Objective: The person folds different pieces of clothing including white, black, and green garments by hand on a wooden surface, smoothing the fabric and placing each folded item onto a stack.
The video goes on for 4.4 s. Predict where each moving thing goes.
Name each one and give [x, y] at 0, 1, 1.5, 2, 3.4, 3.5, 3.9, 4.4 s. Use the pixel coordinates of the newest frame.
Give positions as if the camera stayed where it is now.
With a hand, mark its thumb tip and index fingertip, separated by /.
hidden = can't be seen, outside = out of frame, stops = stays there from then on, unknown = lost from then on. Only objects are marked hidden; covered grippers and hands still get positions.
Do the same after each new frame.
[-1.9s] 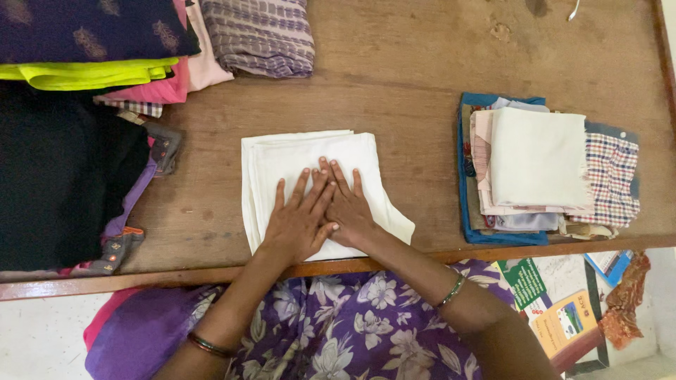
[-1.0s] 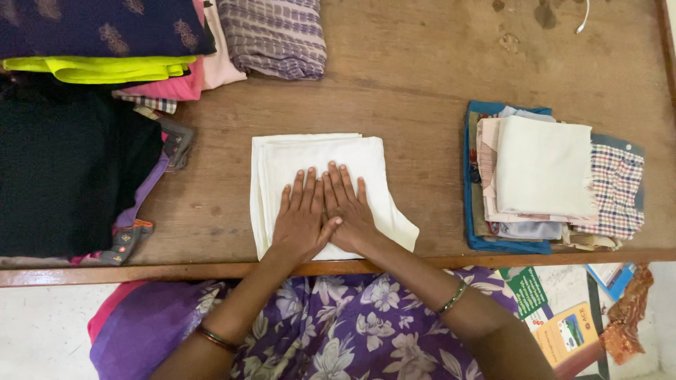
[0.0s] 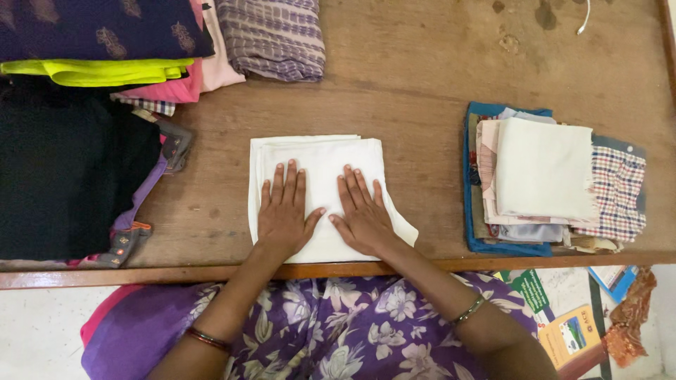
white folded garment: [321, 198] [319, 193] [315, 191] [319, 192] [318, 187] [319, 188] [331, 180] [337, 170]
left hand: [323, 206]/[300, 170] [348, 224]/[327, 182] [314, 206]/[296, 172] [322, 215]/[317, 181] [331, 222]/[322, 189] [334, 223]/[325, 188] [323, 223]/[339, 213] [330, 211]/[333, 189]
right hand: [332, 216]/[343, 178] [327, 222]/[334, 184] [334, 216]/[345, 179] [328, 227]/[331, 190] [325, 197]/[329, 160] [336, 177]/[346, 142] [352, 171]/[372, 136] [365, 173]/[398, 142]

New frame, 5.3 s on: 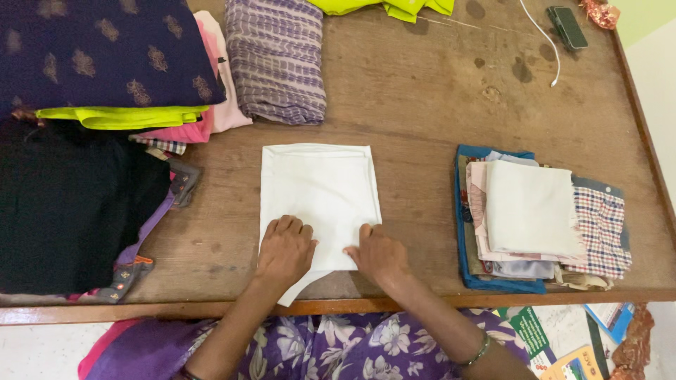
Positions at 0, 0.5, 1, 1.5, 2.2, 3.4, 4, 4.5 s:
white folded garment: [319, 209] [320, 208] [321, 209] [322, 208] [317, 216] [326, 223] [333, 219] [336, 221]
left hand: [314, 243]/[302, 237] [318, 262]/[303, 212] [324, 254]/[305, 210] [330, 255]/[309, 210] [337, 281]/[332, 233] [324, 241]/[319, 215] [279, 224]/[260, 201] [291, 218]/[285, 211]
right hand: [344, 248]/[373, 234] [307, 257]/[311, 220] [311, 253]/[317, 211] [345, 218]/[360, 185] [337, 262]/[341, 229] [383, 202]/[398, 184] [359, 241]/[373, 241] [369, 234]/[381, 201]

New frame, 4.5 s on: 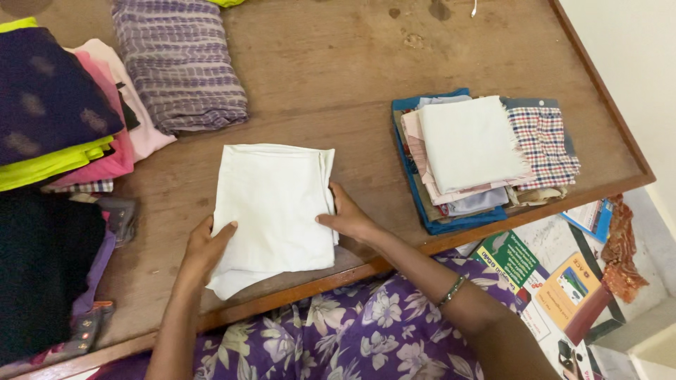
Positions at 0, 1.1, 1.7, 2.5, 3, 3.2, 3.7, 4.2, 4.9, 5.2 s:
white folded garment: [275, 214] [457, 139] [475, 141] [454, 153] stops
black garment with gold stripes: [38, 269] [38, 269] [38, 269] [38, 269] [38, 269] outside outside outside [302, 201] [299, 202]
left hand: [234, 224]/[230, 218] [409, 174]/[388, 155] [409, 209]/[398, 199] [96, 219]/[69, 207] outside outside outside [104, 243]/[84, 239] [239, 227]/[187, 205] [246, 231]/[212, 201]
right hand: [316, 217]/[323, 181] [491, 151]/[520, 123] [448, 128]/[474, 102] [309, 240]/[297, 206] [304, 249]/[288, 209] [302, 250]/[288, 208] [296, 251]/[286, 207] [298, 246]/[285, 208] [371, 178]/[376, 160] [353, 201]/[350, 176]

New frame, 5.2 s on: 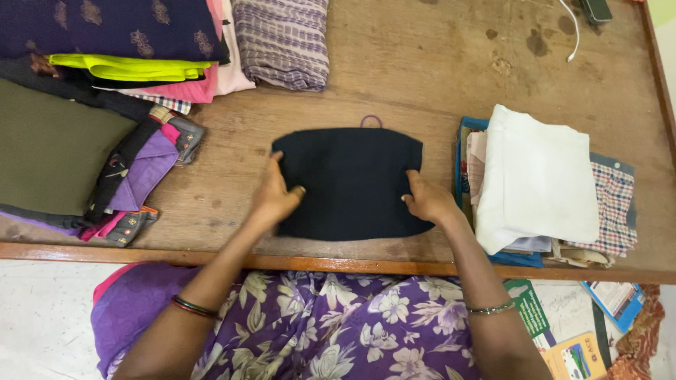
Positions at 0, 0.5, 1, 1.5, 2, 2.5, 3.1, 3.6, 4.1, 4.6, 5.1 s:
black garment with gold stripes: [349, 184] [338, 184] [329, 167] [328, 162] [314, 177] [288, 179] [311, 177] [309, 182] [309, 182] [310, 184] [308, 178]
left hand: [301, 192]/[278, 154] [311, 204]/[297, 157] [284, 183]/[306, 158] [343, 194]/[339, 171] [265, 182]/[264, 157] [222, 187]/[212, 138] [238, 210]/[204, 166] [240, 198]/[228, 164] [323, 239]/[313, 211] [289, 183]/[291, 187] [340, 244]/[338, 232]
right hand: [405, 197]/[409, 173] [397, 162]/[410, 137] [397, 190]/[402, 174] [383, 179]/[390, 174] [334, 174]/[334, 163] [376, 160]/[388, 132] [375, 182]/[393, 152] [343, 183]/[357, 150] [347, 178]/[359, 151] [348, 184]/[357, 169] [348, 187]/[359, 163]

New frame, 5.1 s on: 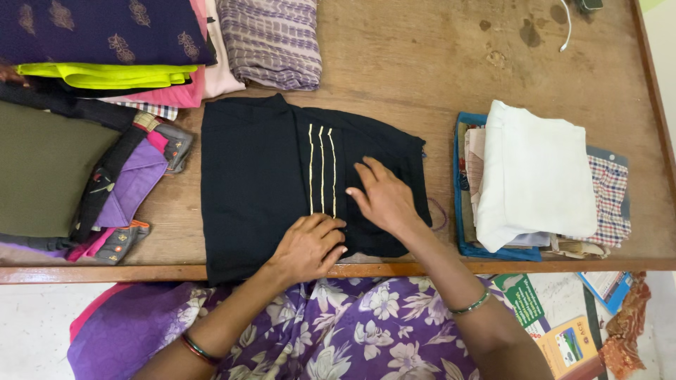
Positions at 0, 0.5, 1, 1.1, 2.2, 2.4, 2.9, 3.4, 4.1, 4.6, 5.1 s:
left hand: [343, 249]/[340, 236] [343, 257]/[328, 207] [340, 239]/[327, 193] stops
right hand: [348, 191]/[358, 165] [324, 199]/[324, 166] [333, 210]/[343, 174] [326, 230]/[328, 195] [408, 188]/[427, 178] [442, 199]/[448, 196] [443, 196]/[449, 194] [437, 197]/[440, 191] [418, 199]/[438, 201] [412, 175]/[405, 172] [416, 183]/[417, 181]

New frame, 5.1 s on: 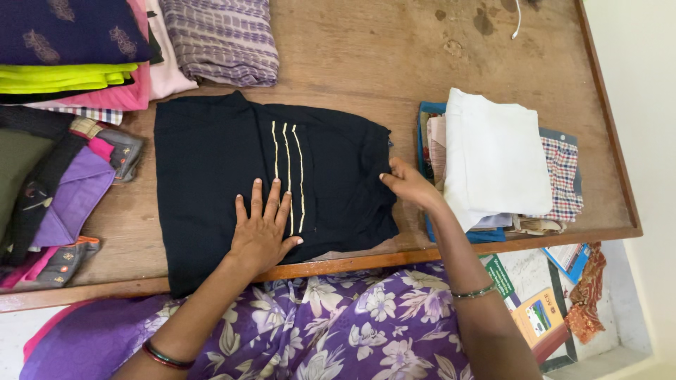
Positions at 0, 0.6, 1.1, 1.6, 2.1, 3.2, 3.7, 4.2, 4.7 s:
right hand: [380, 175]/[381, 174] [379, 182]/[380, 162] [392, 182]/[393, 169] [378, 168]/[397, 152] [328, 173]/[334, 141] [293, 215]/[290, 178] unknown

